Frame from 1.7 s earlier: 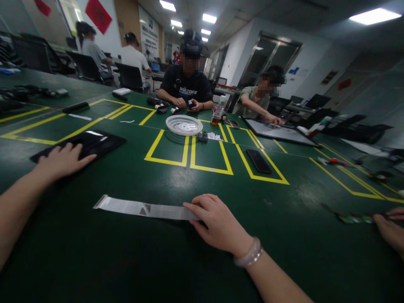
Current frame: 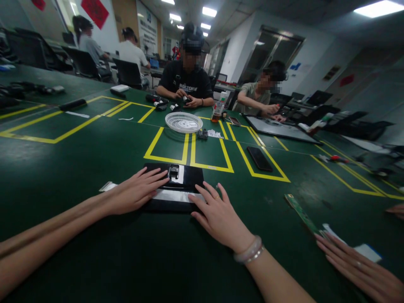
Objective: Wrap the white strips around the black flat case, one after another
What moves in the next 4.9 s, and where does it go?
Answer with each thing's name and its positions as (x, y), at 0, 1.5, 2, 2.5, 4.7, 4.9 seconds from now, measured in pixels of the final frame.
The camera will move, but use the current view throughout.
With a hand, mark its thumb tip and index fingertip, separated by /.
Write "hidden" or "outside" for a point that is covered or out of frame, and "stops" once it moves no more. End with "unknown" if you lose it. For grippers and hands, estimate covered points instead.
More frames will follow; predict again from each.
black flat case: (170, 189) hidden (26, 145) (26, 145) hidden (143, 164)
white flat ribbon strip: (153, 194) hidden hidden (53, 152) (142, 206) (138, 209)
right hand: (193, 212)/(188, 196) (196, 214)/(189, 205) (196, 214)/(189, 205) (196, 214)/(189, 206) (191, 221)/(183, 211) (190, 222)/(182, 212)

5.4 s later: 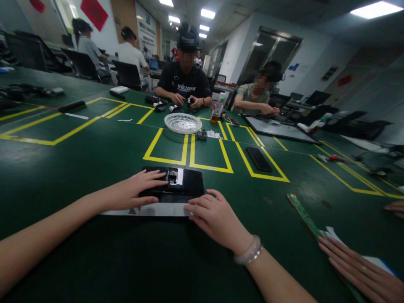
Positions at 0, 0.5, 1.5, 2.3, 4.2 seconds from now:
black flat case: (169, 188) (168, 192) (170, 192) (172, 192) (25, 151)
white flat ribbon strip: (144, 210) (150, 200) (148, 199) (149, 200) hidden
left hand: (157, 198)/(169, 183) (158, 197)/(169, 180) (157, 221)/(174, 186) (159, 219)/(174, 187) unknown
right hand: (192, 216)/(184, 210) (197, 208)/(188, 202) (190, 216)/(185, 202) (195, 205)/(196, 188) (198, 209)/(191, 199)

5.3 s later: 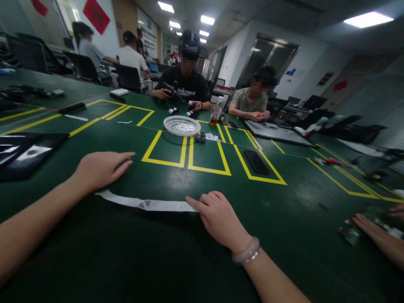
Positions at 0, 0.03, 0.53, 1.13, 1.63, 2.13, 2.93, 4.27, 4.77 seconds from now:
black flat case: (25, 154) (25, 154) (75, 155) (105, 156) (171, 193) (170, 196) (171, 196) hidden hidden
white flat ribbon strip: (148, 205) (148, 205) (146, 204) (140, 210) (138, 218) (149, 204) (148, 205) hidden hidden
left hand: (128, 165)/(129, 155) (122, 158)/(121, 148) unknown
right hand: (200, 210)/(187, 199) (199, 210)/(187, 199) (192, 215)/(185, 199) (190, 220)/(179, 203) (190, 218)/(182, 212) (195, 212)/(189, 209) (201, 202)/(197, 198) (198, 208)/(193, 204) (197, 210)/(193, 207)

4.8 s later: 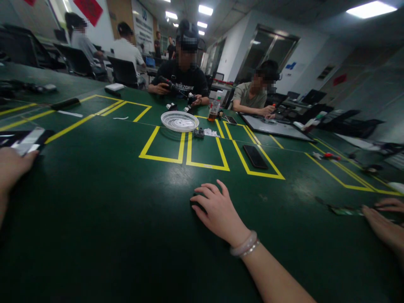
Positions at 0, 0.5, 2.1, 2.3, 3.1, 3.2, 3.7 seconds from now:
black flat case: hidden (18, 149) hidden (57, 149) (167, 192) stops
right hand: (195, 205)/(191, 202) (195, 207)/(190, 200) (193, 217)/(183, 205) (192, 217)/(183, 206) (197, 207)/(188, 203) (199, 205)/(188, 200) (199, 202)/(189, 195)

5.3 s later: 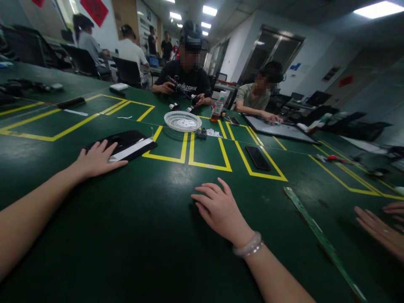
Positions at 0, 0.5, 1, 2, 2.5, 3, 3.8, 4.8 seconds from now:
black flat case: (120, 149) (79, 147) (28, 144) (28, 144) (80, 148) (112, 150) (172, 191) (172, 191)
white flat ribbon strip: (117, 157) (86, 153) (51, 147) (150, 197) (147, 198) (136, 210) (154, 199) (156, 198)
right hand: (199, 203)/(191, 198) (199, 204)/(192, 199) (198, 205)/(191, 200) (196, 211)/(186, 197) (194, 214)/(186, 203) (190, 218)/(182, 211) (202, 202)/(194, 199) (198, 207)/(187, 200)

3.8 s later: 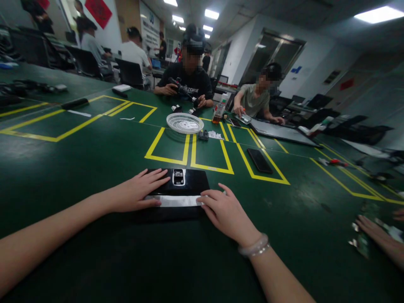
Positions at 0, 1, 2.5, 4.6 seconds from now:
black flat case: (175, 194) (175, 194) (173, 191) (36, 144)
white flat ribbon strip: (157, 201) (159, 201) (157, 198) (67, 148)
left hand: (160, 202)/(171, 178) (160, 216)/(176, 204) (164, 217)/(178, 186) (84, 146)/(82, 143)
right hand: (205, 205)/(197, 202) (201, 210)/(190, 203) (200, 208)/(194, 205) (199, 211)/(194, 209)

